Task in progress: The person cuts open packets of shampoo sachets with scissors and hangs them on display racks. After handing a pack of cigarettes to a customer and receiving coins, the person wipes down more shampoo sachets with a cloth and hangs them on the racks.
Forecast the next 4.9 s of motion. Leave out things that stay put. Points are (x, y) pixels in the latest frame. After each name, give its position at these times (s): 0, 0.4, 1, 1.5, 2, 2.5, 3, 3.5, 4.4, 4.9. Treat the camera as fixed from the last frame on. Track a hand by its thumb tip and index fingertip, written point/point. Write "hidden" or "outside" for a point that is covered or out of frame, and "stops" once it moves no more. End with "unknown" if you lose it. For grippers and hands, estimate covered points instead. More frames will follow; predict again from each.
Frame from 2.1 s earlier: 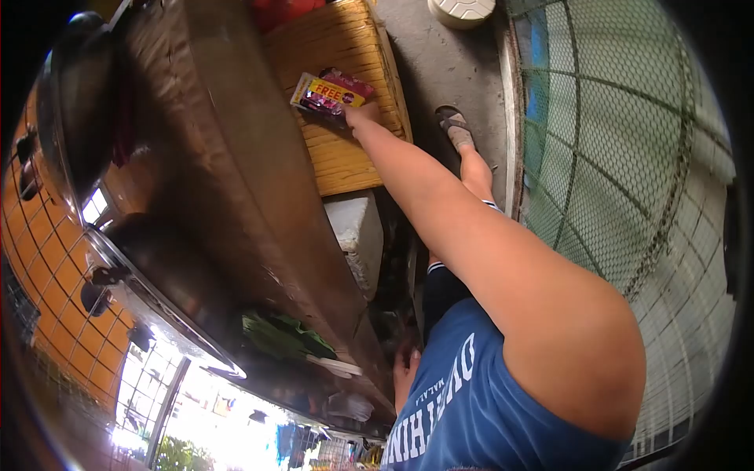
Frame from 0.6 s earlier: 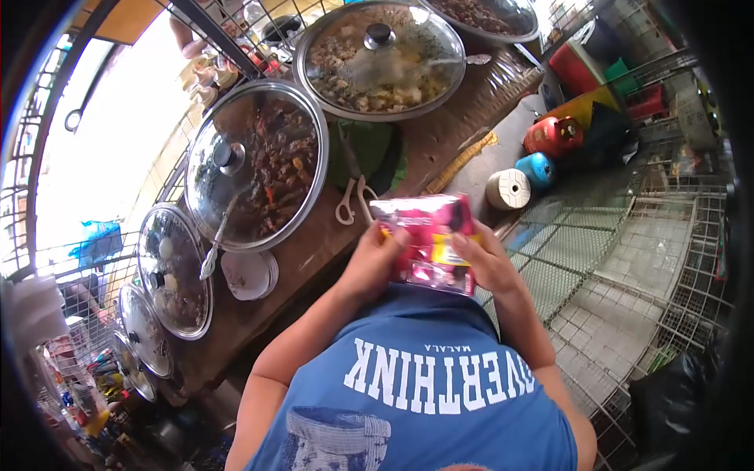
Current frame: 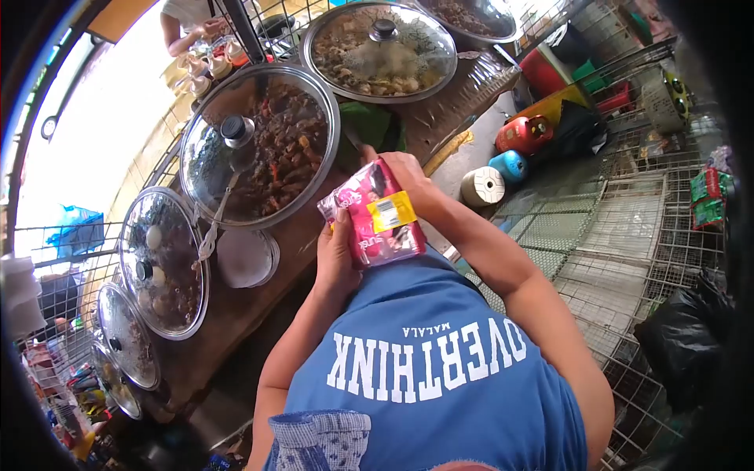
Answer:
pink Sunsilk sachet strip with yellow band: (372, 215) (363, 193) (375, 168) (379, 171) (385, 171) (395, 184) (393, 198) (420, 191) (386, 159) (388, 158)
white-handled scissors: (358, 144) (403, 170) (469, 239) (466, 245) (456, 240) (455, 217) (453, 165) (466, 150) (453, 241) (445, 241)
left hand: (339, 208)/(355, 205) (339, 185)/(370, 198) (348, 159)/(380, 166) (347, 161)/(381, 163) (355, 162)/(391, 162) (364, 171)/(401, 171) (366, 176)/(411, 179) (368, 164)/(414, 165) (363, 144)/(391, 152) (361, 145)/(383, 149)
right hand: (369, 169)/(371, 158) (418, 203)/(412, 171) (506, 286)/(466, 240) (499, 299)/(466, 248) (477, 296)/(456, 243) (480, 279)/(459, 223) (424, 230)/(455, 159) (450, 205)/(468, 150) (486, 305)/(460, 242) (473, 296)/(455, 241)

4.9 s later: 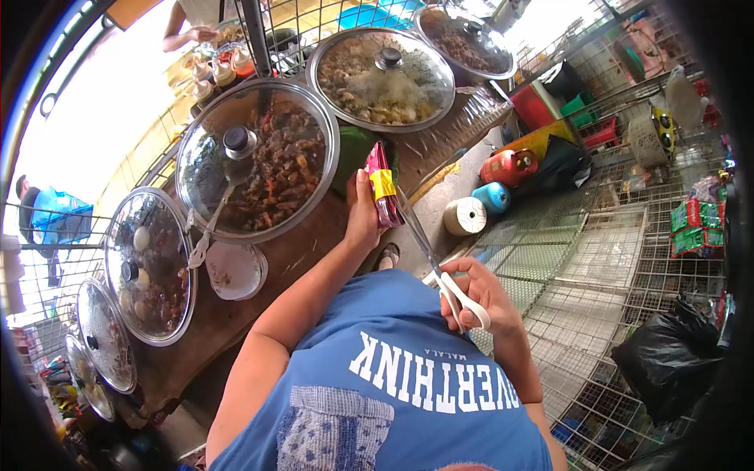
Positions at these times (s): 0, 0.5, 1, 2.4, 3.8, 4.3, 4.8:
pink Sunsilk sachet strip with yellow band: (383, 185) (389, 190) (391, 192) (380, 194) (466, 241) (500, 227) (547, 220)
white-handled scissors: (436, 267) (434, 262) (420, 234) (392, 169) stops
left hand: (358, 171)/(378, 176) (365, 174)/(369, 168) (369, 176)/(369, 165) (399, 206)/(407, 192) (470, 245)/(481, 229) (510, 211)/(510, 219) (562, 199)/(560, 208)
right hand: (460, 320)/(444, 269) (450, 310)/(440, 258) (424, 281)/(425, 237) (405, 240)/(402, 198) (503, 251)/(490, 231) (516, 234)/(521, 220) (556, 227)/(557, 223)

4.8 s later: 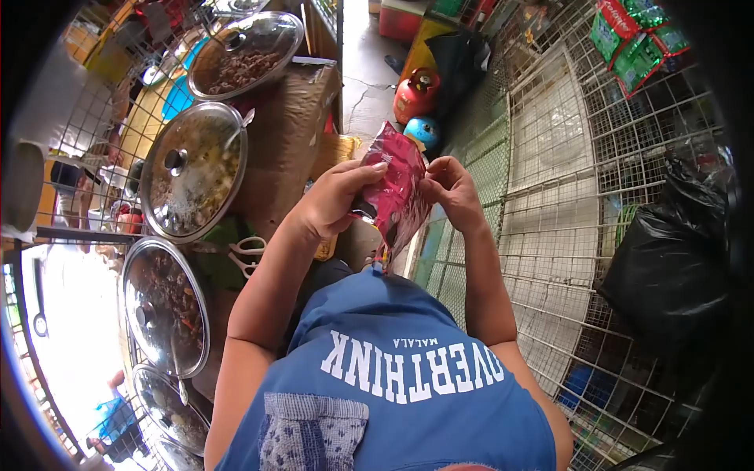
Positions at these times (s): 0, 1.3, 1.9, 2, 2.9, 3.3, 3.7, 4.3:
pink Sunsilk sachet strip with yellow band: (395, 191) (491, 329) (492, 406) (480, 433) outside outside outside outside
left hand: (379, 165)/(390, 173) (410, 266)/(432, 283) (523, 433)/(540, 406) outside unknown
right hand: (422, 182)/(428, 169) (546, 315)/(549, 300) (511, 438)/(523, 426) (509, 433)/(521, 421) outside outside unknown

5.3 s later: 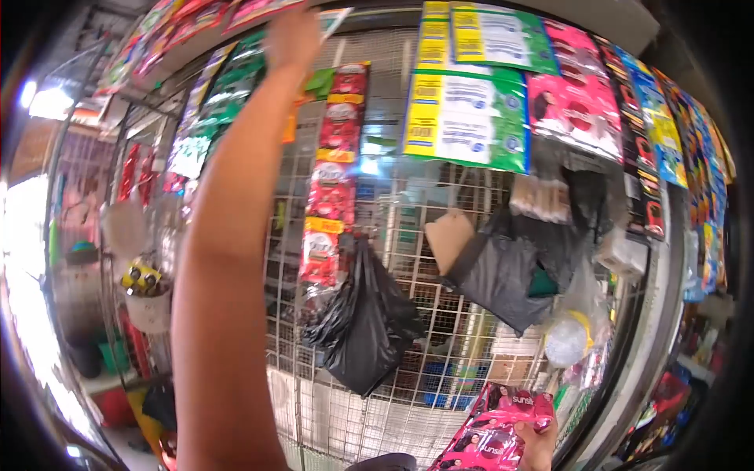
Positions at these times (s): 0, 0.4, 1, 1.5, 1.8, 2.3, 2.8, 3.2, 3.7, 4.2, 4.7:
pink Sunsilk sachet strip with yellow band: (495, 432) (499, 432) (507, 432) (512, 446) (520, 441) (546, 420) (535, 370) (531, 297) (479, 182) (491, 247) (496, 188)
long white and green Cream Silk sachet strip: (330, 24) (286, 115) stops
green Head & Shoulders sachet strip: (474, 88) (457, 81) (403, 86) (412, 79) (413, 80) (379, 78) (373, 68) stops
left hand: (325, 14)/(313, 14) (463, 28)/(400, 17) (389, 33)/(365, 33) (399, 26)/(377, 31) (414, 30)/(368, 23) (375, 36)/(352, 20) (529, 308)/(504, 252) (477, 154)/(461, 139) (347, 37)/(312, 39) (406, 133)/(393, 123) (465, 161)/(474, 139)
right hand: (517, 424)/(530, 408) (519, 430)/(535, 412) (528, 430)/(540, 417) (538, 434)/(548, 414) (550, 415)/(563, 393) (590, 371)/(599, 346) (576, 326)/(577, 282) (607, 305)/(556, 276) (604, 193)/(600, 167) (563, 7)/outside outside

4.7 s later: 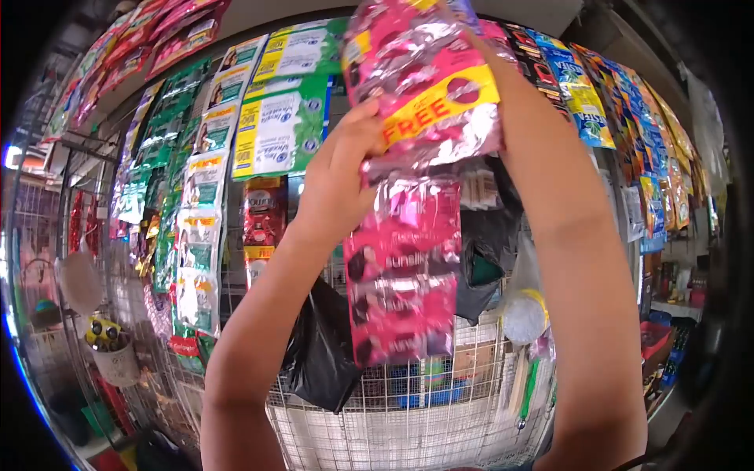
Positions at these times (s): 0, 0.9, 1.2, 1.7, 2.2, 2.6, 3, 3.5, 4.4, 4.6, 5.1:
pink Sunsilk sachet strip with yellow band: (410, 188) (512, 175) (348, 34) (333, 26) (376, 11) (423, 71) (435, 116) (477, 143) (474, 131) (487, 138) hidden
left hand: (374, 168)/(376, 146) (408, 19)/(384, 10) outside outside outside outside (428, 3)/(418, 15) (446, 39)/(433, 45) (466, 69)/(416, 51) (482, 66)/(441, 49) (326, 450)/(320, 449)
right hand: (393, 6)/outside (419, 20)/(421, 11) (466, 23)/(473, 21) (467, 20)/(471, 21) outside outside (499, 21)/(495, 16) (513, 55)/(503, 50) (524, 332)/(519, 325) (520, 340)/(517, 332) outside

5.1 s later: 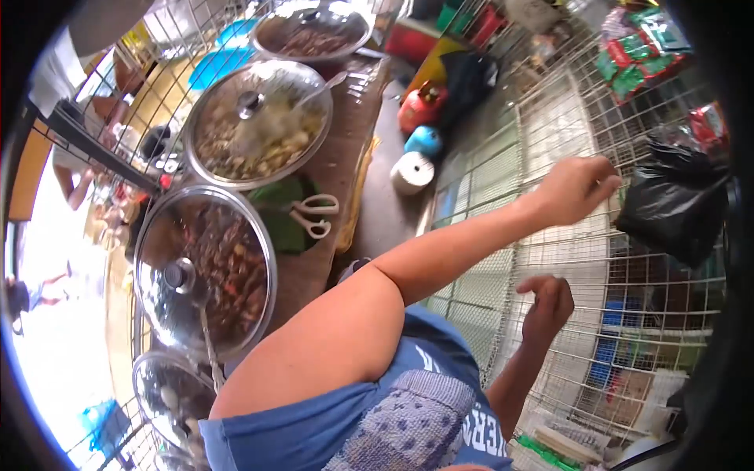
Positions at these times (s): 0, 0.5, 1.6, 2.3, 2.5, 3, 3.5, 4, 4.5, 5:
white-handled scissors: (295, 208) (295, 208) (295, 208) (295, 208) (295, 208) (291, 207) (351, 185) (447, 258) (438, 274) (423, 267)
folded Cream Silk sachet bundle with green band: hidden hidden (343, 170) (343, 181) (361, 211) (393, 257) (380, 272) (355, 199) (354, 201) (375, 211)
left hand: (614, 184)/(610, 180) (520, 116)/(512, 127) (356, 201)/(351, 202) (344, 187)/(333, 192) (363, 221)/(359, 223) (387, 277)/(391, 266) (352, 254)/(388, 243) (318, 196)/(349, 191) (316, 199)/(341, 194) (335, 208)/(358, 201)
right hand: (552, 281)/(535, 290) (508, 202)/(505, 192) (427, 241)/(427, 241) (423, 253)/(422, 252) (414, 212)/(411, 210) (314, 212)/(310, 208) (390, 198)/(363, 175) (503, 295)/(447, 257) (480, 316)/(442, 274) (453, 305)/(427, 267)

